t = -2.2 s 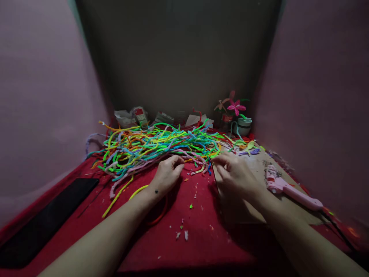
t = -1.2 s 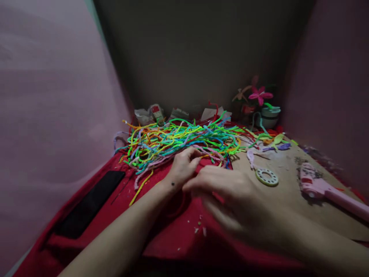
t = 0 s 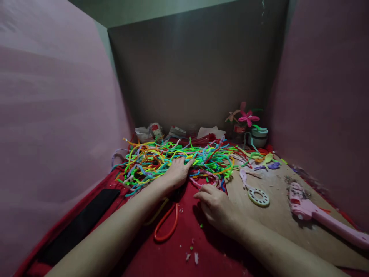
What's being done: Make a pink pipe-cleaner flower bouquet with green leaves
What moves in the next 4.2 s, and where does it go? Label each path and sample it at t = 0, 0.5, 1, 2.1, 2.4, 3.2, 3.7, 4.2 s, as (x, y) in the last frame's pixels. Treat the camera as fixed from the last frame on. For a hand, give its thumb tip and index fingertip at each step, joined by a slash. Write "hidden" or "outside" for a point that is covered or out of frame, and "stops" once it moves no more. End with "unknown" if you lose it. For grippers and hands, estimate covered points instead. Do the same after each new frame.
red pipe cleaner: hidden hidden hidden (222, 174) (221, 174) (199, 172) (195, 174) (199, 172)
left hand: (187, 168)/(194, 160) (184, 170)/(189, 160) (185, 171)/(184, 171) (189, 188)/(188, 194) (186, 185)/(186, 190) (175, 164)/(173, 168) (176, 160)/(177, 159) (179, 158)/(180, 165)
right hand: (203, 202)/(193, 201) (204, 201)/(194, 201) (203, 202)/(193, 202) (217, 181)/(213, 173) (216, 173)/(212, 171) (220, 167)/(219, 166) (219, 167)/(216, 167) (221, 166)/(220, 166)

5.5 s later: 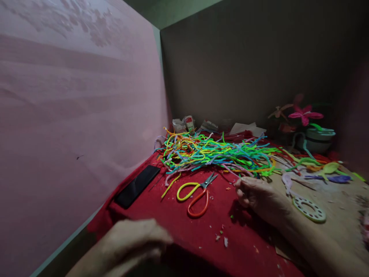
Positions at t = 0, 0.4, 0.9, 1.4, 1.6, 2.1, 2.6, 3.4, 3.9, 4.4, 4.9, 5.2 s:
orange pipe cleaner: hidden (180, 137) (178, 132) (170, 120) (178, 134) (234, 158) (245, 158) (199, 131) (238, 122) (237, 167) (223, 190) (223, 190)
orange pipe cleaner: hidden hidden hidden hidden hidden hidden hidden (186, 136) (236, 168) (250, 188) (229, 195) (227, 195)
left hand: (156, 248)/(165, 245) (182, 143)/(185, 136) (179, 136)/(178, 138) (178, 117)/(180, 120) (195, 124)/(195, 128) (226, 146)/(236, 149) (182, 134)/(184, 133) (191, 142)/(191, 142) (181, 146)/(180, 145) (169, 134)/(168, 134) (176, 133)/(174, 131) (185, 140)/(184, 132)
right hand: (242, 181)/(237, 187) (241, 181)/(237, 186) (240, 180)/(234, 186) (239, 181)/(235, 186) (239, 180)/(233, 183) (245, 176)/(248, 175) (252, 169)/(248, 173) (183, 135)/(186, 139) (248, 96)/(244, 101) (226, 175)/(236, 182) (232, 188)/(230, 195) (235, 202)/(229, 186)

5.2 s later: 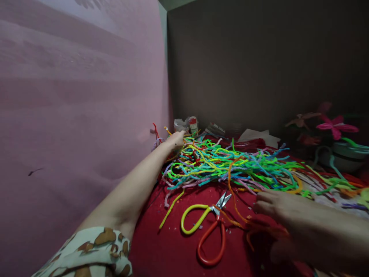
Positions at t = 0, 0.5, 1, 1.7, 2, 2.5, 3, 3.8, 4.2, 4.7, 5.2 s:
orange pipe cleaner: hidden hidden (173, 136) (178, 137) (171, 132) (185, 129) (211, 127) (265, 267) stops
yellow pipe cleaner: hidden hidden hidden hidden hidden (175, 134) (169, 140) (165, 107) (192, 107) (174, 138) hidden
left hand: (190, 145)/(188, 135) (180, 134)/(178, 137) (171, 126)/(170, 130) (168, 123)/(165, 130) (163, 123)/(160, 129) (189, 140)/(188, 138) (190, 147)/(190, 148) (174, 109)/(179, 113) (202, 117)/(206, 119) (187, 143)/(187, 143) (177, 143)/(182, 140)
right hand: (269, 245)/(254, 216) (193, 153)/(188, 151) (191, 164)/(186, 163) (185, 147)/(184, 150) (192, 146)/(189, 143) (186, 136)/(183, 132) (235, 108)/(231, 100) (261, 200)/(265, 211) (191, 164)/(186, 163) (192, 165)/(201, 154) (204, 162)/(201, 162)

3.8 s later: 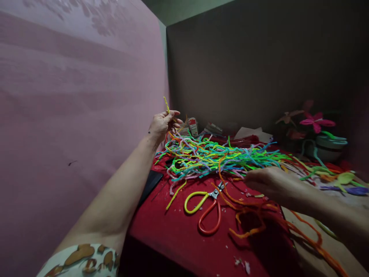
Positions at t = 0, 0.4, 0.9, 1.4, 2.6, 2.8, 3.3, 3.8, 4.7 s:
yellow pipe cleaner: (168, 110) (190, 109) (176, 136) hidden hidden hidden hidden hidden hidden
orange pipe cleaner: hidden hidden hidden hidden (181, 121) (178, 126) (174, 136) (176, 98) (304, 171)
left hand: (175, 111)/(179, 114) (198, 117)/(202, 119) (188, 141)/(187, 141) (179, 141)/(183, 138) (174, 120)/(175, 118) (176, 128)/(178, 125) (185, 145)/(185, 146) (169, 87)/(172, 90) (303, 158)/(302, 163)
right hand: (248, 182)/(252, 191) (191, 157)/(187, 157) (193, 159)/(200, 150) (203, 157)/(200, 157) (209, 156)/(204, 150) (209, 156)/(203, 151) (209, 157)/(203, 152) (202, 149)/(204, 149) (301, 150)/(281, 148)

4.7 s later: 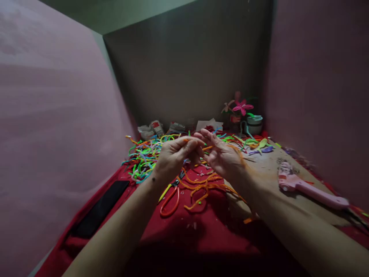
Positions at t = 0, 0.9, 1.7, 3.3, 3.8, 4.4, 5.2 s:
orange pipe cleaner: (209, 148) (198, 156) (187, 158) (195, 150) (188, 150) (198, 149) (200, 149)
left hand: (197, 141)/(200, 144) (199, 141)/(199, 146) (174, 132)/(176, 141) (199, 147)/(198, 152) (189, 140)/(185, 146) (204, 153)/(202, 155) (205, 155)/(204, 156)
right hand: (210, 134)/(202, 135) (196, 164)/(199, 165) (195, 175)/(201, 179) unknown

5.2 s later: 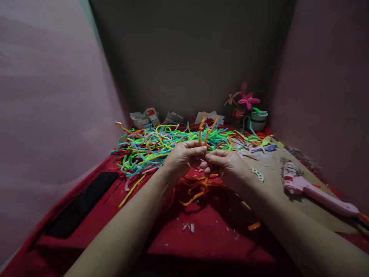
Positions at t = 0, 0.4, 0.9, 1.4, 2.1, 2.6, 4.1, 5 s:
orange pipe cleaner: (204, 142) (205, 143) (202, 143) (203, 145) (204, 151) (204, 146) (211, 149) (204, 153)
left hand: (208, 149)/(206, 150) (212, 149)/(204, 155) (207, 152)/(206, 154) (207, 152)/(205, 155) (207, 152)/(202, 159) (210, 153)/(204, 157) (207, 159)/(200, 165) (206, 155)/(206, 156)
right hand: (205, 156)/(204, 160) (204, 156)/(205, 160) (203, 159)/(203, 160) (204, 157)/(203, 160) (205, 156)/(205, 161) (205, 159)/(204, 162) (207, 161)/(207, 168) (209, 158)/(208, 165)

